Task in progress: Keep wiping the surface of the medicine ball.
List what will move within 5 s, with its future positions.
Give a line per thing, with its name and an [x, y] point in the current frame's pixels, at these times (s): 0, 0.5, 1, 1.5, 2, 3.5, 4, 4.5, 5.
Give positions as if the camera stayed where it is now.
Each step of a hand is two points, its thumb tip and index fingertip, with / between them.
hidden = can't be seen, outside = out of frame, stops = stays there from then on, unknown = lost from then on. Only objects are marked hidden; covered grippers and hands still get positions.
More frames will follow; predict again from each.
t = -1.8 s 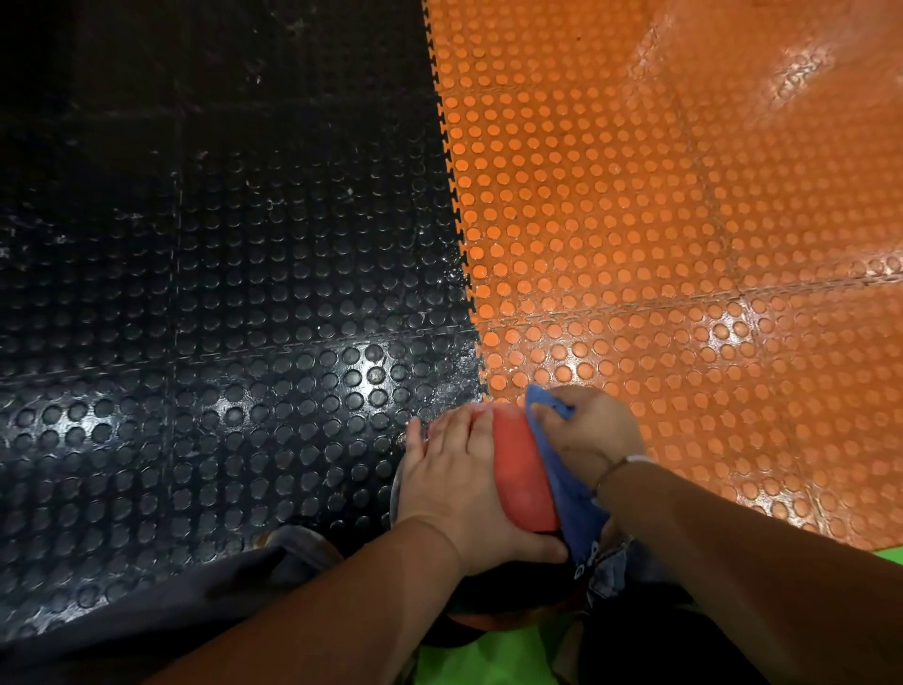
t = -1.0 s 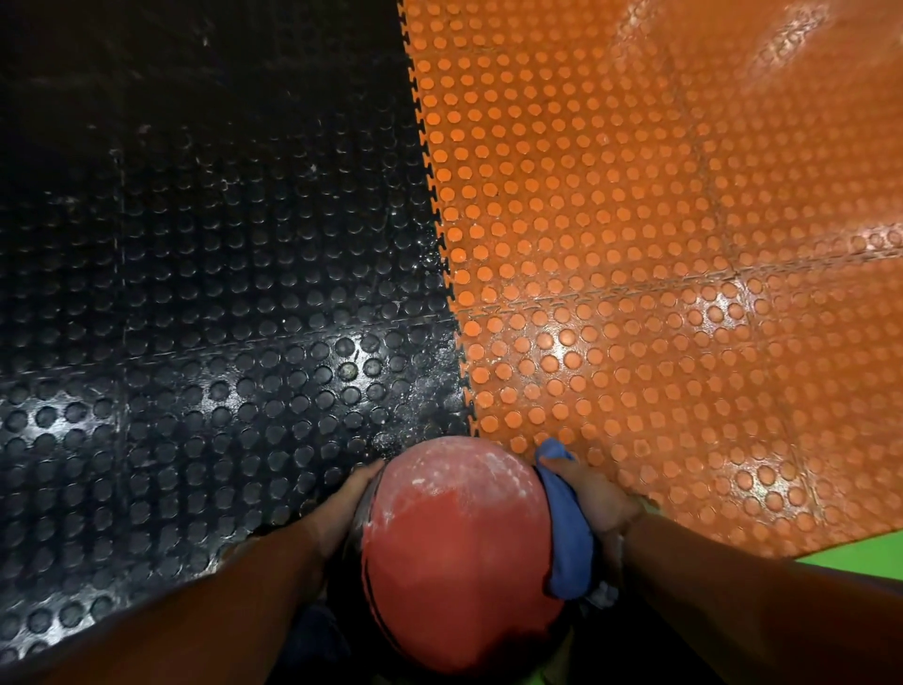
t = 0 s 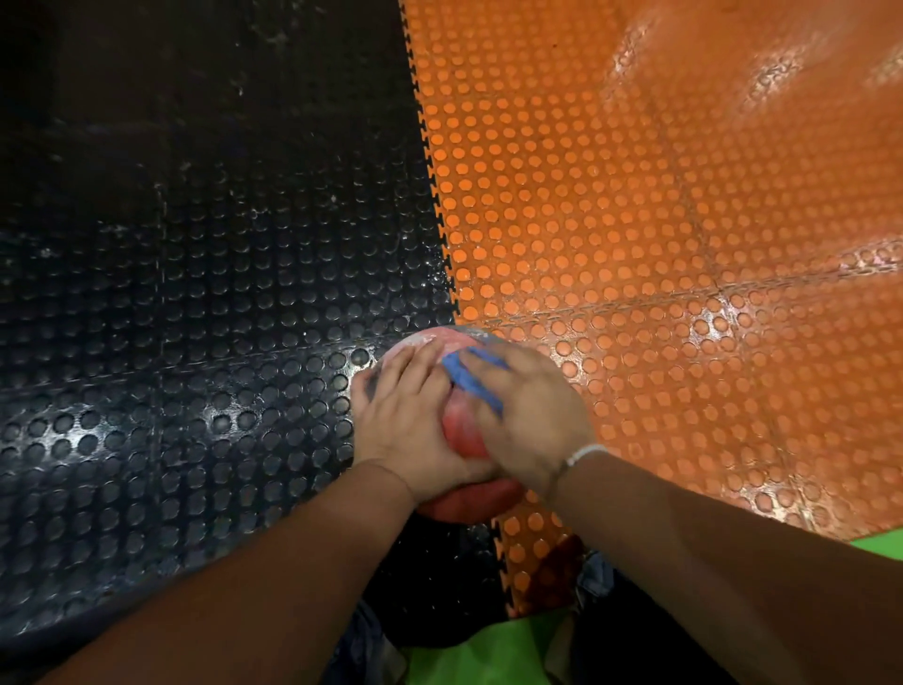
red and black medicine ball: [459, 424] [449, 406] [449, 419] [457, 408] [457, 404] [467, 388] [467, 390] [467, 391] [474, 387]
blue towel: [476, 374] [456, 365] [506, 404] [522, 384] [538, 376] [506, 325] [470, 337] [504, 338] [509, 339]
left hand: [506, 459]/[460, 344] [494, 415]/[450, 312] [509, 459]/[458, 338] [515, 427]/[450, 310] [520, 423]/[462, 305] [513, 406]/[455, 289] [506, 409]/[450, 292] [520, 408]/[464, 293] [520, 385]/[466, 286]
right hand: [472, 389]/[458, 352] [458, 385]/[433, 367] [487, 360]/[477, 348] [518, 342]/[505, 336] [531, 319]/[507, 302] [512, 338]/[477, 319] [476, 363]/[446, 339] [500, 360]/[485, 351] [495, 336]/[473, 313]

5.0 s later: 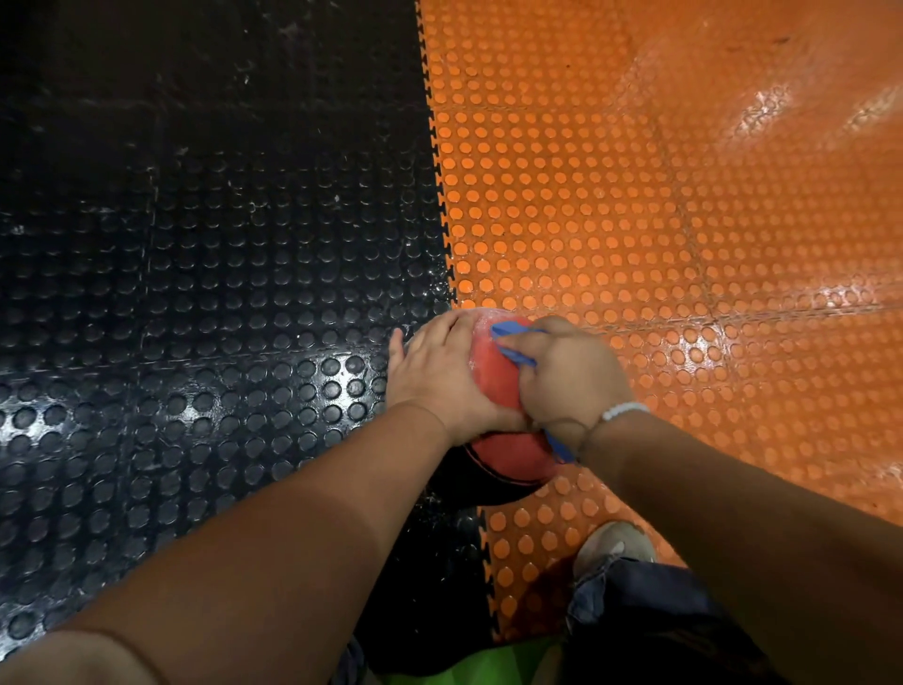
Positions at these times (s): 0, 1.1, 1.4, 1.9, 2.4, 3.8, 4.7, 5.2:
red and black medicine ball: [481, 407] [483, 411] [480, 414] [482, 448] stops
blue towel: [522, 360] [525, 381] [525, 386] [530, 367] [506, 370] [551, 404] [528, 385] [496, 397]
left hand: [530, 408]/[478, 302] [537, 424]/[486, 304] [540, 439]/[485, 311] [536, 455]/[466, 340] [531, 465]/[466, 340] [538, 447]/[468, 339] [538, 464]/[476, 343] [532, 448]/[479, 340]
right hand: [509, 356]/[486, 331] [515, 373]/[496, 350] [517, 376]/[494, 355] [542, 372]/[528, 352] [507, 380]/[491, 376] [521, 342]/[507, 340] [523, 392]/[505, 388] [510, 415]/[480, 406]

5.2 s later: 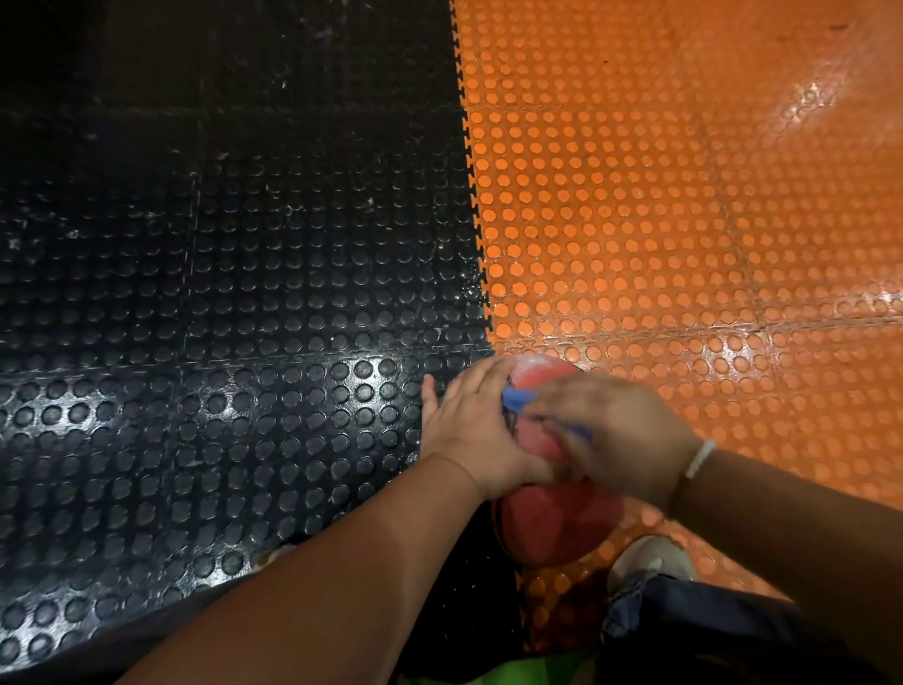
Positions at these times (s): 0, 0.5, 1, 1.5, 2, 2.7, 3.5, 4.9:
red and black medicine ball: [525, 459] [537, 460] [526, 464] [534, 450] [529, 444] [528, 447] [545, 434] [546, 426]
blue towel: [536, 410] [615, 420] [568, 397] [602, 400] [573, 412] [574, 424] [573, 422] [580, 404]
left hand: [572, 462]/[516, 348] [596, 476]/[533, 351] [576, 484]/[525, 353] [592, 453]/[530, 334] [578, 477]/[548, 337] [579, 491]/[540, 337] [590, 476]/[564, 332] [595, 446]/[562, 318]
right hand: [551, 428]/[519, 418] [593, 369]/[566, 355] [575, 416]/[543, 399] [582, 376]/[593, 325] [566, 397]/[546, 387] [558, 399]/[541, 383] [566, 419]/[556, 416] [556, 386]/[559, 372]

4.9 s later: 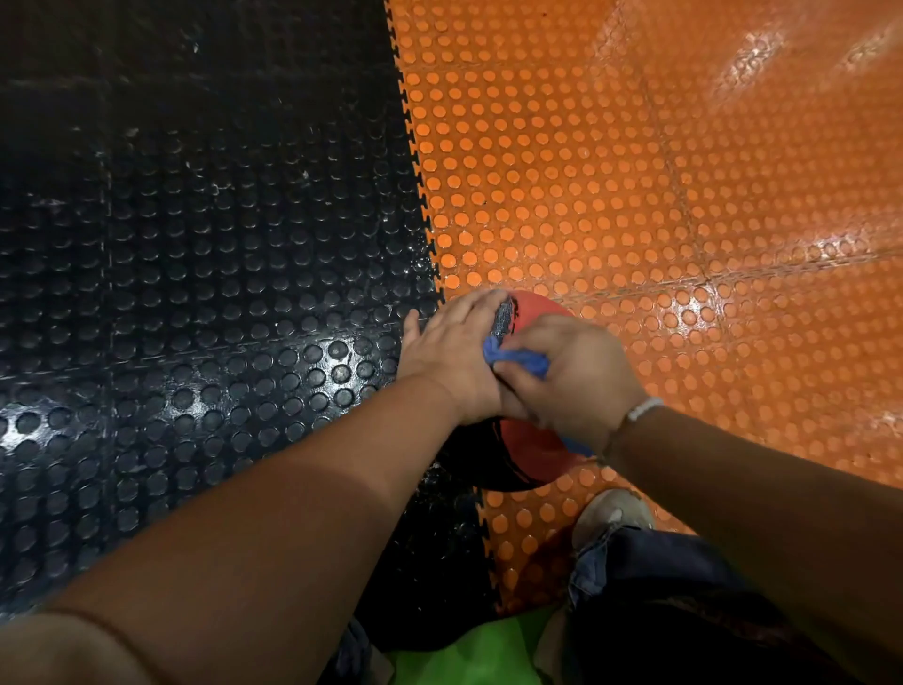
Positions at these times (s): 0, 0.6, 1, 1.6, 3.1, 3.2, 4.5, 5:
red and black medicine ball: [495, 393] [494, 409] [471, 438] [471, 501] [464, 486] [469, 483] [477, 484] [465, 481]
blue towel: [525, 367] [531, 381] [560, 423] [577, 462] [493, 446] [520, 419] [559, 425] [487, 437]
left hand: [543, 409]/[505, 282] [541, 453]/[498, 302] [520, 423]/[443, 338] [515, 528]/[427, 385] [511, 490]/[450, 363] [526, 485]/[454, 359] [539, 486]/[469, 360] [517, 476]/[446, 357]
right hand: [499, 351]/[502, 337] [514, 350]/[510, 334] [527, 364]/[531, 356] [551, 402]/[547, 401] [487, 446]/[471, 437] [492, 402]/[484, 392] [528, 385]/[523, 378] [479, 434]/[465, 429]

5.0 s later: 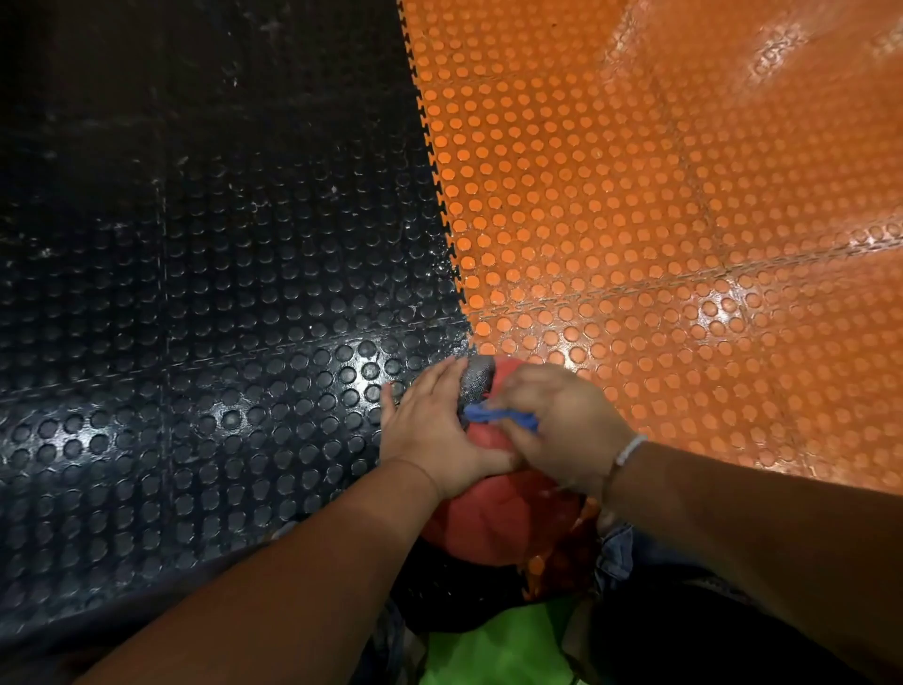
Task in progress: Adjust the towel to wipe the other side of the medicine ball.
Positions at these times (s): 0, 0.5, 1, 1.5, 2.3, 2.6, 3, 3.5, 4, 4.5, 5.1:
red and black medicine ball: [487, 460] [492, 458] [492, 456] [500, 457] [494, 467] [483, 470] [473, 473] [474, 486] stops
blue towel: [505, 417] [544, 395] [496, 413] [567, 415] [561, 431] [548, 426] [557, 409] [537, 442] [546, 429] [550, 417] [547, 412]
left hand: [535, 454]/[467, 347] [541, 450]/[472, 344] [527, 426]/[474, 340] [559, 448]/[486, 343] [546, 475]/[485, 355] [518, 476]/[458, 360] [504, 460]/[445, 362] [515, 489]/[451, 369] [531, 484]/[432, 369] [534, 487]/[435, 372] [525, 487]/[432, 371]
right hand: [497, 412]/[485, 411] [499, 355]/[497, 348] [484, 418]/[484, 426] [531, 364]/[534, 365] [525, 374]/[532, 368] [515, 387]/[515, 376] [532, 341]/[549, 343] [502, 427]/[517, 377] [515, 407]/[537, 373] [507, 365]/[518, 339] [521, 377]/[526, 366]

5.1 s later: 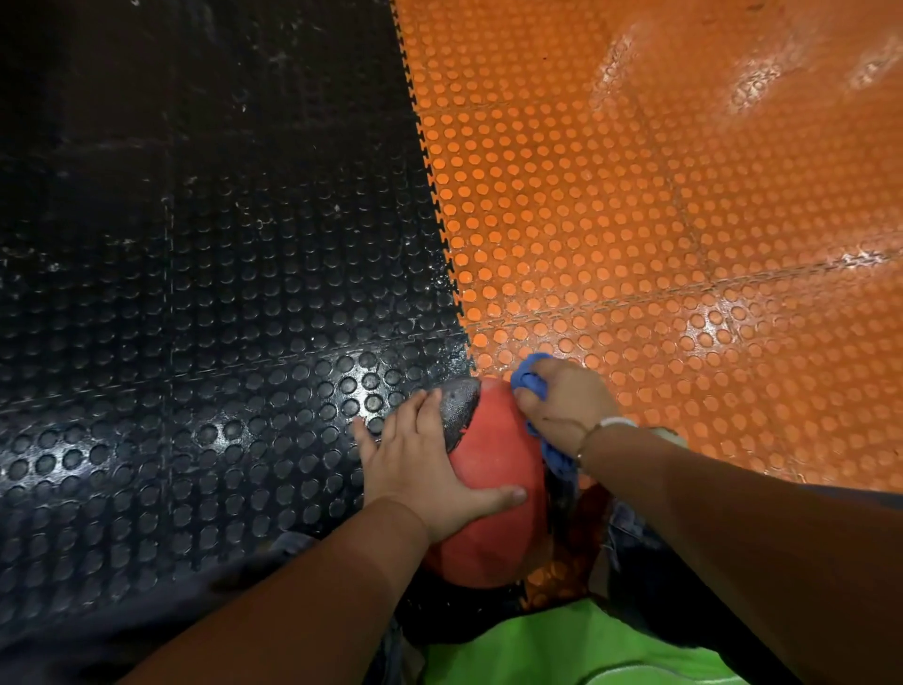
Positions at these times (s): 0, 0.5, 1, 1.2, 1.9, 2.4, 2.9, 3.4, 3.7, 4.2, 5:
red and black medicine ball: [473, 482] [467, 481] [457, 459] [452, 452] [464, 444] [450, 438] [459, 428] [461, 427] [451, 429] [443, 431] [441, 421]
blue towel: [543, 417] [556, 416] [558, 435] [495, 382] [535, 397] [520, 365] [491, 360] [522, 384] [487, 377] [510, 386] [489, 365]
left hand: [524, 486]/[433, 378] [515, 485]/[428, 377] [485, 431]/[457, 346] [467, 405]/[458, 359] [488, 380]/[491, 340] [442, 368]/[453, 335] [455, 348]/[463, 322] [460, 345]/[466, 322] [442, 351]/[450, 325] [437, 349]/[425, 323] [431, 332]/[417, 318]
right hand: [518, 382]/[523, 372] [533, 392]/[545, 398] [538, 372]/[538, 390] [465, 396]/[468, 382] [524, 351]/[533, 379] [501, 353]/[507, 360] [470, 360]/[486, 364] [509, 350]/[511, 357] [467, 357]/[477, 354] [499, 353]/[501, 365] [481, 349]/[481, 355]

